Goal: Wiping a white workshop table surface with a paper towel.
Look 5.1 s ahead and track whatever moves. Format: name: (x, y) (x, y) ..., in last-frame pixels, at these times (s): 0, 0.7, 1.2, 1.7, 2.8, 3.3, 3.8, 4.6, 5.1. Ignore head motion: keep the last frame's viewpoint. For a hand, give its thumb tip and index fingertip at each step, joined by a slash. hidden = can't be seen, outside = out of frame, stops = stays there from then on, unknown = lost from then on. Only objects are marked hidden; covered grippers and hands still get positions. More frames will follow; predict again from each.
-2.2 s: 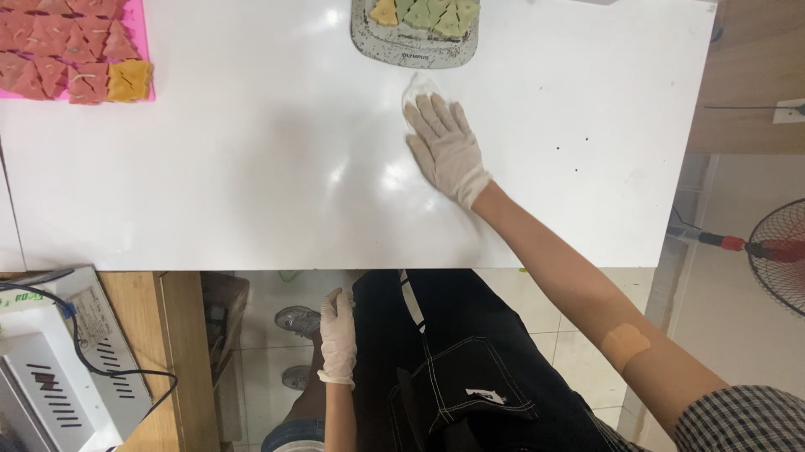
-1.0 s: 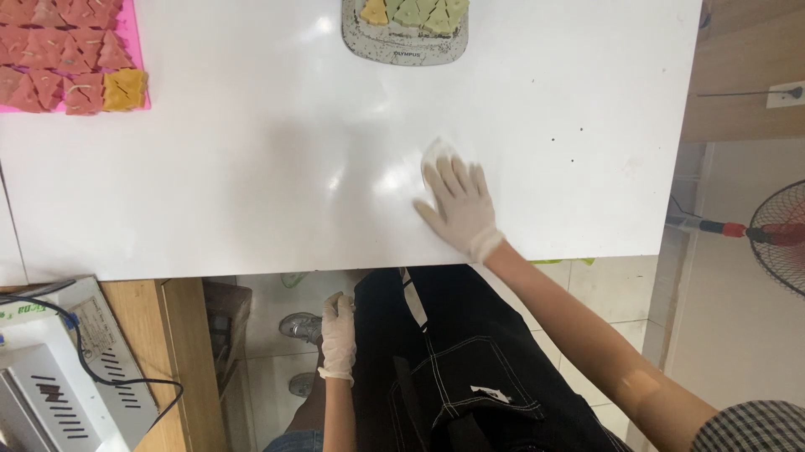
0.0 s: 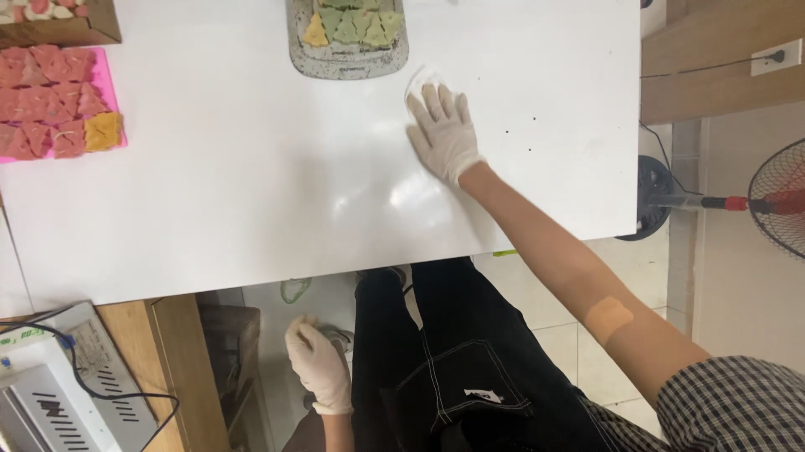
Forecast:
white paper towel: (424, 85) (437, 29) (526, 228) (507, 18) (565, 35) (588, 180) (603, 28) (638, 34) (589, 149)
left hand: (311, 321)/(308, 313) (380, 264)/(351, 247) (398, 235)/(374, 214) (456, 218)/(445, 194) (470, 209)/(461, 184) (488, 202)/(481, 176) (491, 201)/(483, 177) (490, 208)/(480, 180) (491, 210)/(486, 184)
right hand: (414, 131)/(417, 97) (426, 69)/(429, 38) (510, 256)/(516, 227) (493, 59)/(497, 28) (546, 76)/(553, 45) (567, 204)/(578, 178) (585, 63)/(594, 34) (615, 65)/(620, 38) (571, 185)/(581, 155)

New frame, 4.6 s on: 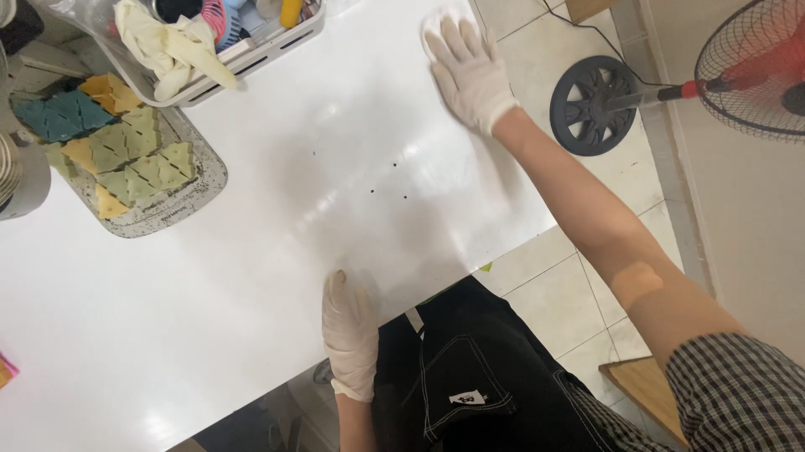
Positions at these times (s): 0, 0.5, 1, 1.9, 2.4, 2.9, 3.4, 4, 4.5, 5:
white paper towel: (444, 26) (454, 168) (443, 217) (240, 378) (348, 304) (501, 208) (254, 347) (462, 221) (423, 234) (331, 325)
left hand: (366, 294)/(340, 273) (364, 301)/(343, 282) (296, 377)/(274, 360) (221, 442)/(197, 428) (253, 413)/(233, 396) (249, 408)/(229, 390) (247, 385)/(227, 366) (256, 384)/(244, 361) (277, 374)/(273, 347) (295, 341)/(306, 329)
right hand: (435, 72)/(431, 36) (454, 213)/(449, 179) (419, 252)/(434, 223) (275, 391)/(255, 371) (358, 343)/(348, 313) (479, 238)/(490, 212) (291, 371)/(275, 350) (460, 238)/(473, 215) (447, 241)/(437, 228) (368, 320)/(351, 304)

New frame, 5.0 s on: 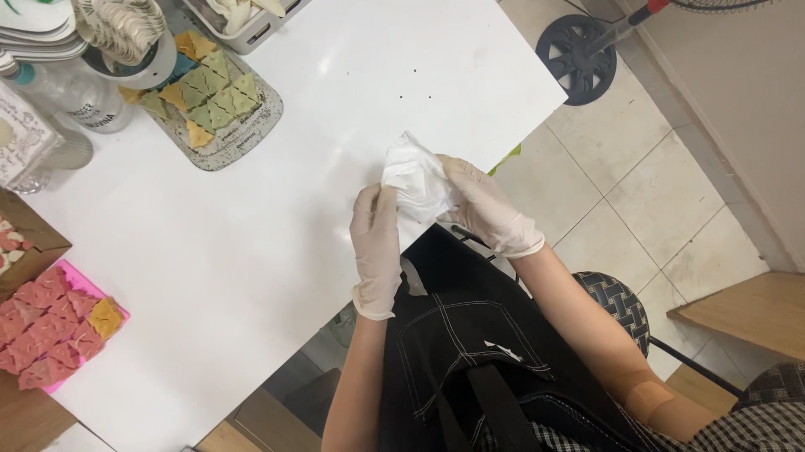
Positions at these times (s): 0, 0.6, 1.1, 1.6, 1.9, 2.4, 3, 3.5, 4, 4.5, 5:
white paper towel: (416, 180) (430, 206) (415, 181) (400, 177) (407, 195) (402, 190) (411, 177) (391, 173) (408, 200) (427, 200) (519, 123)
left hand: (389, 193)/(395, 189) (395, 205)/(379, 178) (398, 204)/(395, 176) (379, 197)/(373, 175) (381, 207)/(379, 189) (366, 183)/(369, 186) (398, 180)/(371, 153) (391, 179)/(390, 155) (359, 181)/(389, 168) (397, 203)/(412, 202) (373, 239)/(381, 236)
right hand: (449, 166)/(428, 166) (452, 168)/(445, 147) (448, 177)/(455, 138) (440, 173)/(436, 130) (438, 175)/(429, 150) (420, 173)/(411, 158) (413, 184)/(420, 153) (415, 210)/(410, 176) (413, 226)/(418, 218) (441, 217)/(428, 189) (510, 146)/(502, 117)

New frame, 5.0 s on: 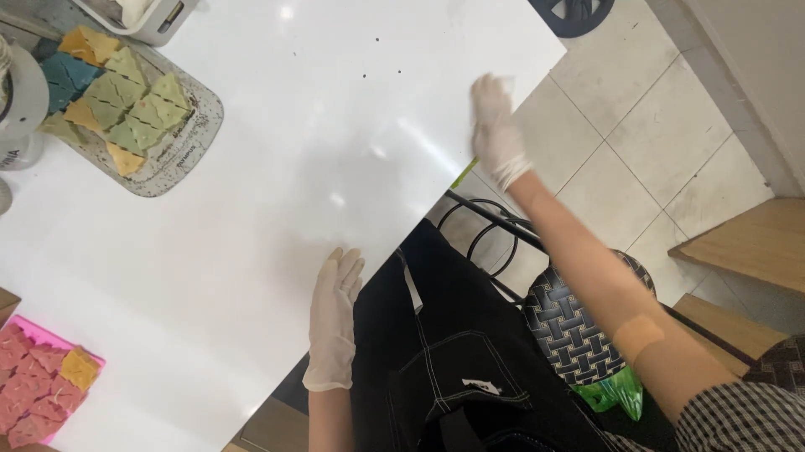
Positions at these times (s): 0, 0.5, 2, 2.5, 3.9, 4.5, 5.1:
white paper towel: (496, 90) (441, 144) (307, 236) (427, 36) outside (244, 228) (257, 241)
left hand: (331, 264)/(345, 251) (309, 268)/(324, 252) (253, 294)/(250, 277) (249, 304)/(250, 292) (209, 293)/(214, 280) (202, 305)/(207, 293) (199, 319)/(203, 302)
right hand: (487, 120)/(475, 85) (431, 172)/(421, 144) (320, 271)/(309, 228) (380, 81)/(410, 34) (332, 35)/outside (265, 255)/(236, 226) (264, 288)/(240, 249)

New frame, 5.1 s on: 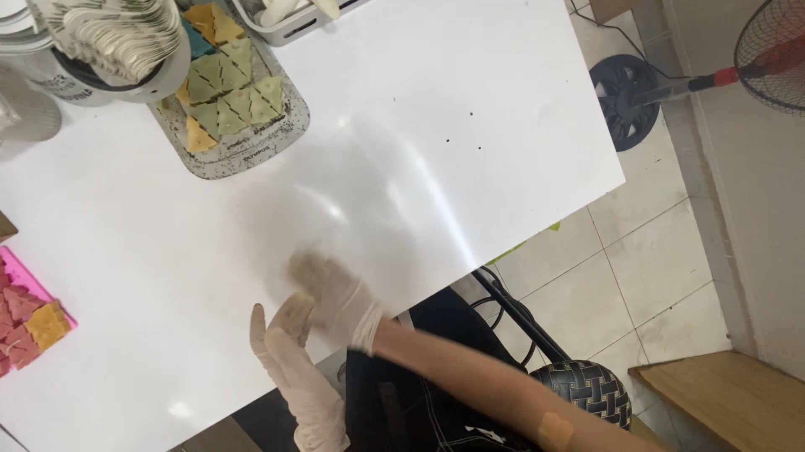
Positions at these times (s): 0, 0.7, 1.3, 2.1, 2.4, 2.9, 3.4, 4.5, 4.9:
white paper towel: (309, 261) (347, 317) (423, 119) (420, 121) (512, 66) (580, 100) (435, 222) (320, 235) (516, 68)
left hand: (269, 335)/(258, 313) (270, 372)/(260, 334) (233, 378)/(231, 348) (332, 267)/(313, 255) (322, 276)/(306, 265) (296, 316)/(282, 297) (284, 349)/(267, 323) (283, 315)/(270, 298) (305, 281)/(291, 269)
right hand: (302, 310)/(291, 264) (337, 364)/(347, 302) (375, 154)/(411, 109) (411, 170)/(415, 120) (452, 112)/(493, 69) (526, 126)/(563, 91) (418, 268)/(426, 224) (326, 287)/(313, 232) (453, 112)/(490, 73)

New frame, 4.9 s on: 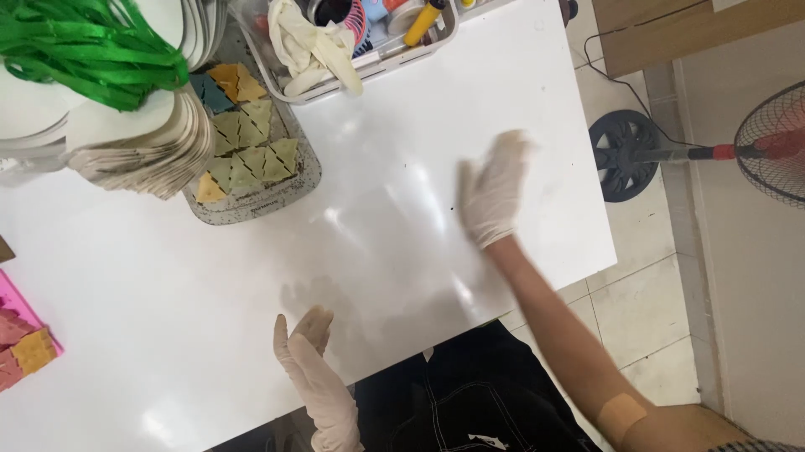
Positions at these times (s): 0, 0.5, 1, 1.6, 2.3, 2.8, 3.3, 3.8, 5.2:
white paper towel: (519, 144) (554, 180) (527, 72) (519, 92) (141, 299) (391, 278) (230, 313) (211, 379) (143, 414)
left hand: (291, 339)/(280, 317) (296, 317)/(282, 302) (295, 333)/(281, 316) (271, 384)/(267, 353) outside outside outside outside outside
right hand: (455, 175)/(494, 143) (512, 197)/(548, 167) (478, 105)/(501, 71) (473, 125)/(499, 87) (126, 341)/(135, 291) (331, 283)/(373, 253) (214, 360)/(228, 313) (197, 423)/(215, 366) outside/(128, 424)

